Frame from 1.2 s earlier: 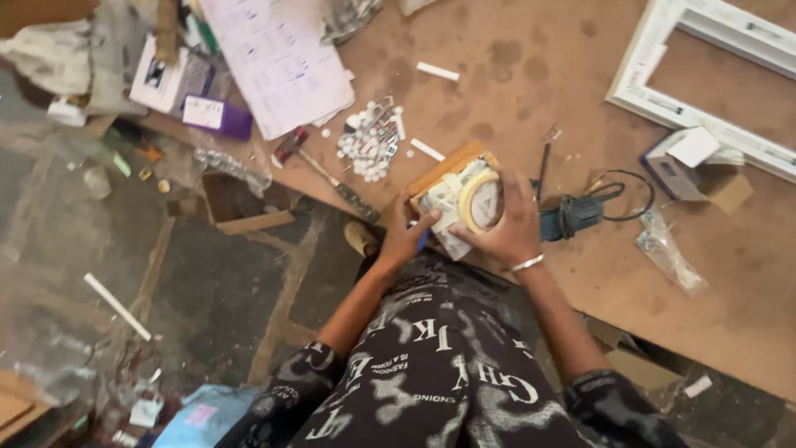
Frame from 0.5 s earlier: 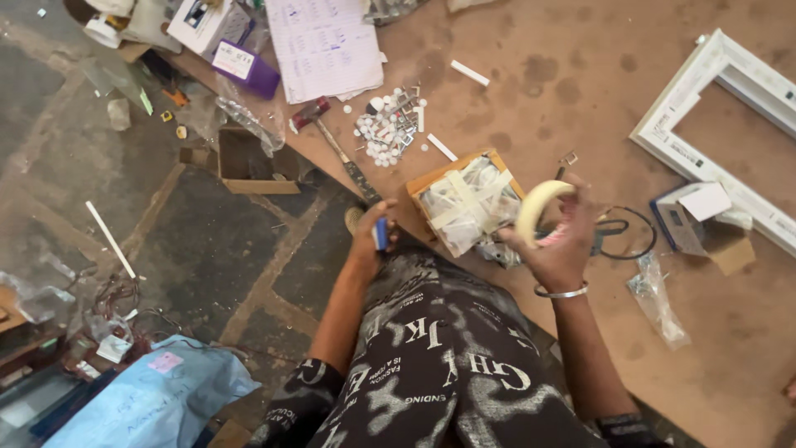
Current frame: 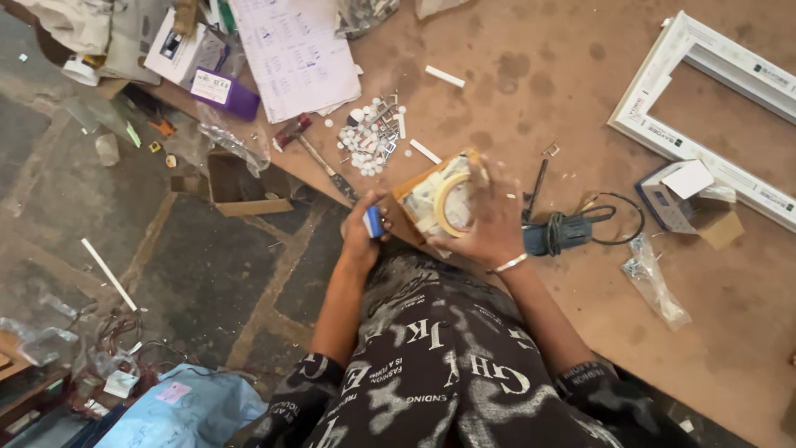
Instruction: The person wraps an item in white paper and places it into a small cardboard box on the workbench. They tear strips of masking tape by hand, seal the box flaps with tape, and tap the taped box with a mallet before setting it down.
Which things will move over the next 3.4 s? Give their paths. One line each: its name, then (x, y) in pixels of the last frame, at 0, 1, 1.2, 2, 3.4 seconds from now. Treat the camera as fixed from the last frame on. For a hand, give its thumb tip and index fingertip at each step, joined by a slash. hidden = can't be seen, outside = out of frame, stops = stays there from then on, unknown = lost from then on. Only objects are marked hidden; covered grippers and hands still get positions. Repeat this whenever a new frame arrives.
masking tape roll: (456, 204) (473, 206) stops
blue and white tape measure: (373, 221) (472, 202) stops
red-headed mallet: (320, 159) (320, 159) (320, 159) (312, 167) (371, 261)
thin dark metal tool: (536, 188) (536, 188) (536, 188) (534, 188) (335, 324)
small taped cardboard box: (439, 199) (467, 195) (455, 203) stops
left hand: (369, 195)/(382, 196) (462, 212)/(451, 183) (416, 194)/(410, 177) (331, 176)/(330, 190) (358, 277)/(355, 267)
right hand: (432, 243)/(476, 164) (536, 209)/(515, 195) (549, 209)/(524, 201) (556, 196)/(540, 194) (417, 215)/(421, 239)

